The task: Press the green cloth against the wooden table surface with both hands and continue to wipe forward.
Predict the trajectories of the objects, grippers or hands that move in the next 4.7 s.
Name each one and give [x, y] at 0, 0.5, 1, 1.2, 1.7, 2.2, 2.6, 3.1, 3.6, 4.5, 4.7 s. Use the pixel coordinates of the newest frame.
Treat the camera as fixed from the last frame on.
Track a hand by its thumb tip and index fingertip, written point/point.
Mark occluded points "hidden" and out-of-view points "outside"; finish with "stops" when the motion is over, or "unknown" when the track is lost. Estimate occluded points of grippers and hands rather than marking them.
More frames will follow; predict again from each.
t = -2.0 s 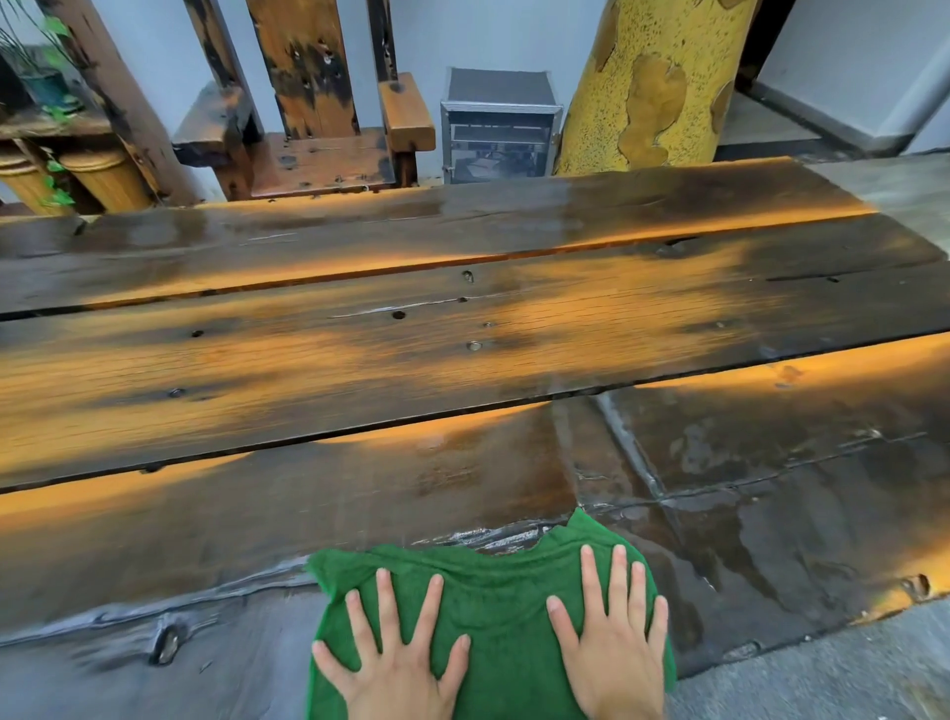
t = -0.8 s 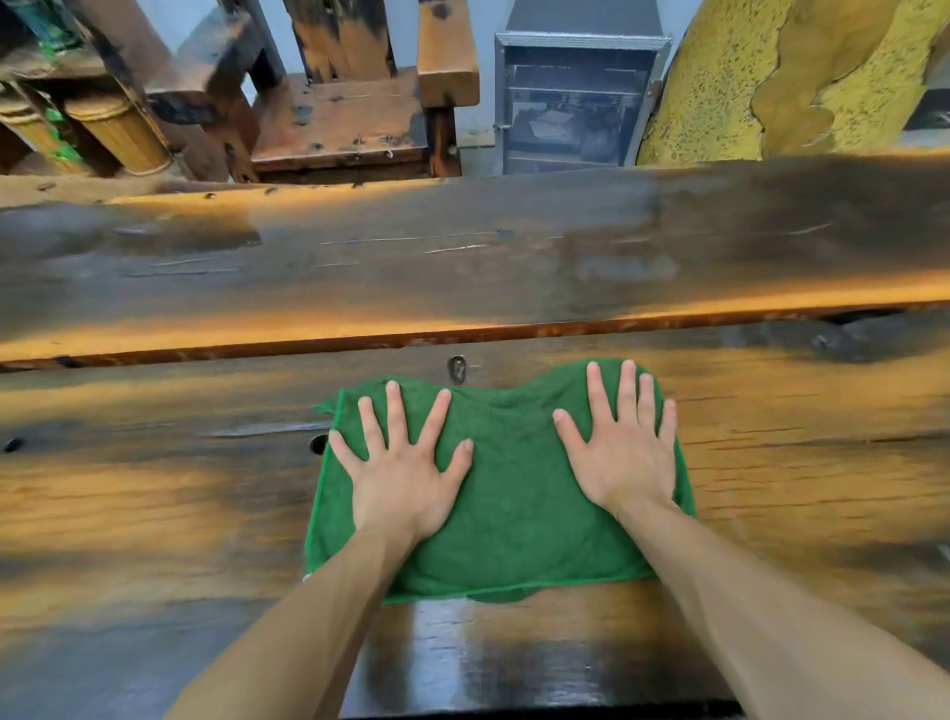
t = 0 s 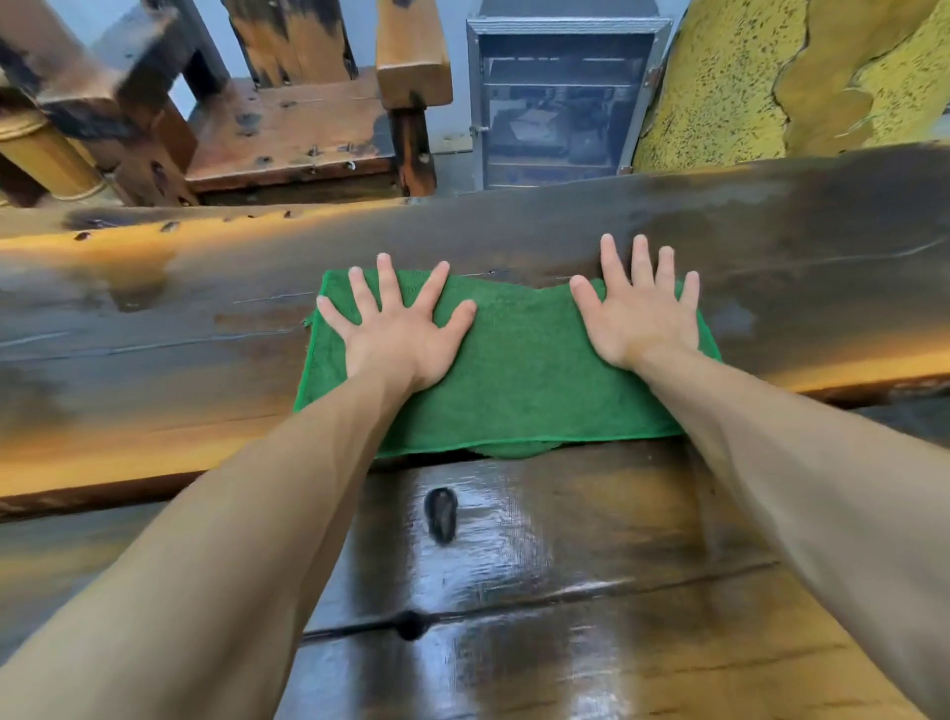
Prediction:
green cloth: [512, 364] [511, 243] [514, 238] [517, 281] [560, 578] outside outside hidden hidden outside outside
left hand: [469, 302]/[440, 264] [475, 206]/[450, 187] [474, 209]/[452, 184] [482, 253]/[460, 221] [518, 596]/[456, 493] outside outside unknown
right hand: [580, 279]/[611, 239] [559, 182]/[584, 163] [565, 184]/[598, 163] [569, 231]/[595, 188] [652, 539]/[678, 437] outside outside unknown

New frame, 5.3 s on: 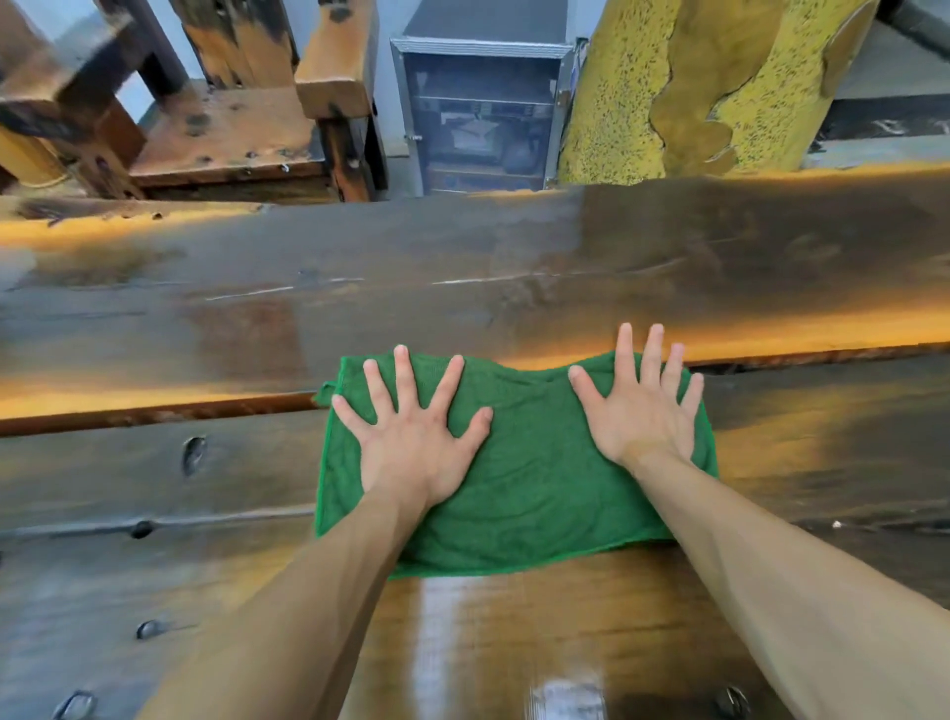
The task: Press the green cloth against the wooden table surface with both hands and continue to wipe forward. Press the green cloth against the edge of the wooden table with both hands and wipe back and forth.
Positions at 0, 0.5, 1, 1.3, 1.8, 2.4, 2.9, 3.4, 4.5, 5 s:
green cloth: [520, 465] [531, 356] [543, 264] [551, 238] [545, 272] [536, 449] [546, 340] [592, 241] [597, 397] [595, 596]
left hand: [487, 401]/[458, 348] [509, 289]/[486, 250] [525, 227]/[508, 197] [534, 211]/[519, 184] [532, 259]/[510, 224] [534, 433]/[494, 365] [541, 313]/[500, 269] [593, 226]/[566, 192] [602, 392]/[553, 330] [624, 640]/[546, 539]
right hand: [580, 362]/[630, 323] [596, 289]/[632, 265] [590, 199]/[621, 180] [599, 173]/[631, 163] [597, 232]/[619, 227] [588, 409]/[649, 366] [609, 303]/[653, 280] [639, 208]/[676, 185] [631, 375]/[699, 319] [639, 615]/[707, 500]

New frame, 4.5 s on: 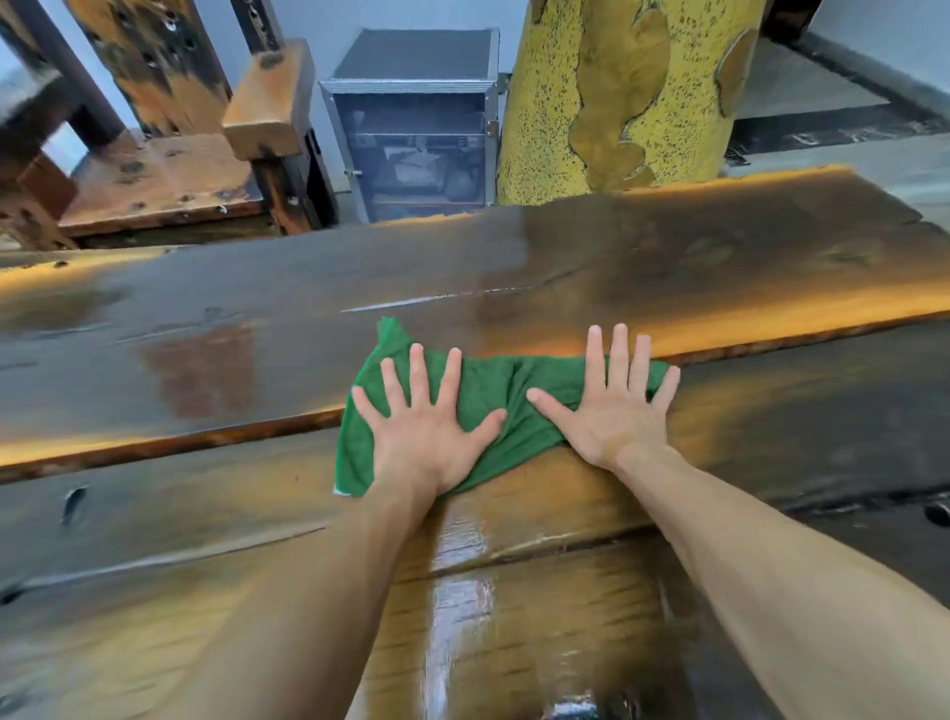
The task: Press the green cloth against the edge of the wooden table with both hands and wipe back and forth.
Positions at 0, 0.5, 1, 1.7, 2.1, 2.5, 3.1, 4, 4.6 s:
green cloth: [502, 413] [489, 621] outside outside outside outside outside [724, 570] [643, 387]
left hand: [502, 407]/[455, 349] [516, 665]/[438, 565] outside unknown
right hand: [530, 387]/[594, 327] [530, 637]/[600, 507] outside unknown

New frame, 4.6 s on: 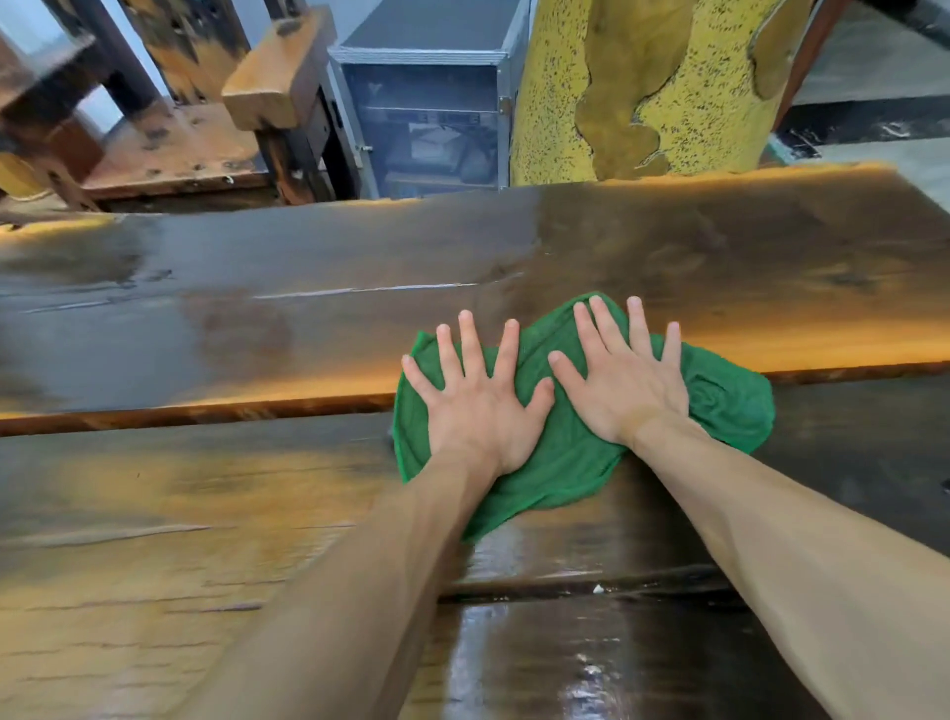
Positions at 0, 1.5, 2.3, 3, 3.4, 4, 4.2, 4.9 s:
green cloth: [552, 413] [589, 368] outside hidden hidden hidden outside [925, 705]
left hand: [545, 375]/[509, 319] [603, 389]/[562, 328] outside unknown
right hand: [558, 350]/[583, 301] [606, 368]/[634, 315] outside unknown

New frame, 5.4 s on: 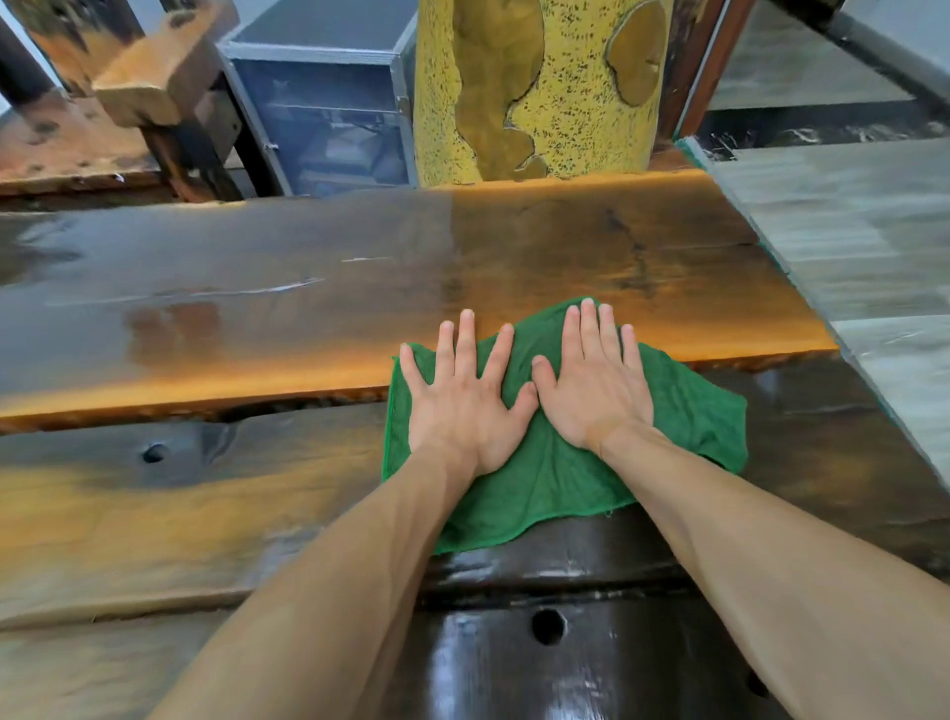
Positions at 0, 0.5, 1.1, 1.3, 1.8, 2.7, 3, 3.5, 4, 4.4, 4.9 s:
green cloth: [546, 426] [540, 280] [540, 216] [548, 229] [575, 380] outside outside outside hidden hidden hidden
left hand: [533, 378]/[506, 323] [530, 238]/[509, 204] [515, 189]/[503, 182] [532, 214]/[510, 191] [576, 396]/[542, 331] outside outside unknown
right hand: [544, 354]/[583, 304] [539, 228]/[568, 196] [542, 188]/[566, 165] [547, 204]/[568, 177] [587, 368]/[611, 315] outside outside unknown

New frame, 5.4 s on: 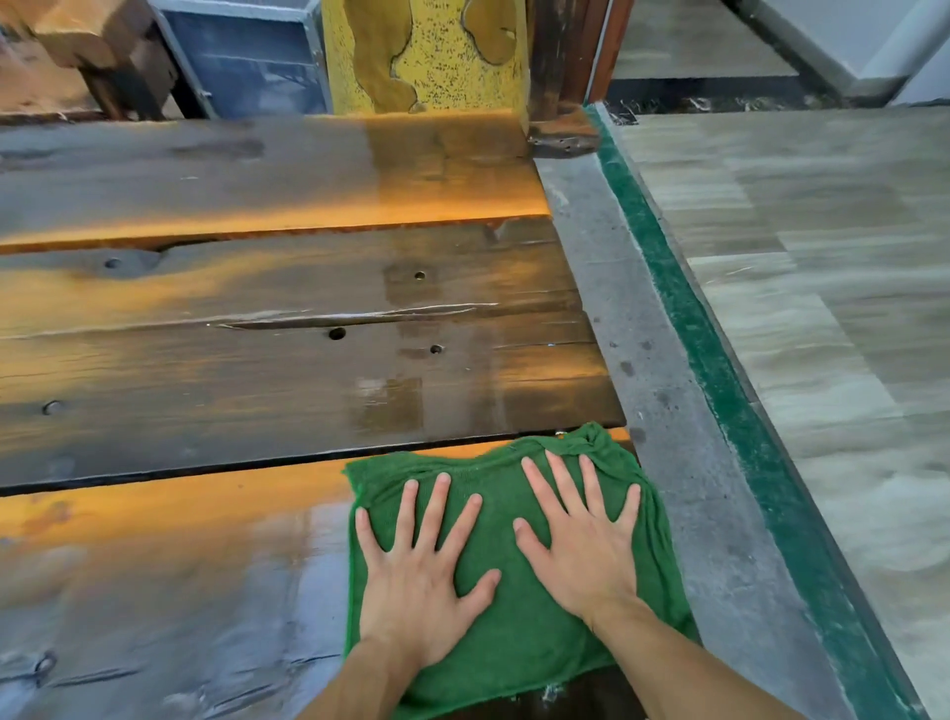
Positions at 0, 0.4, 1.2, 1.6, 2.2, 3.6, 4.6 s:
green cloth: [508, 572] [509, 453] [468, 281] [467, 218] [464, 139] [485, 365] [517, 715]
left hand: [495, 575]/[469, 511] [491, 441]/[470, 403] [459, 257]/[447, 223] [461, 193]/[450, 168] [458, 123]/[449, 105] [482, 389]/[465, 347] outside/[455, 712]
right hand: [518, 520]/[529, 463] [514, 410]/[523, 362] [475, 241]/[485, 211] [473, 183]/[483, 158] [468, 119]/[477, 101] [493, 378]/[504, 330] outside/[544, 675]

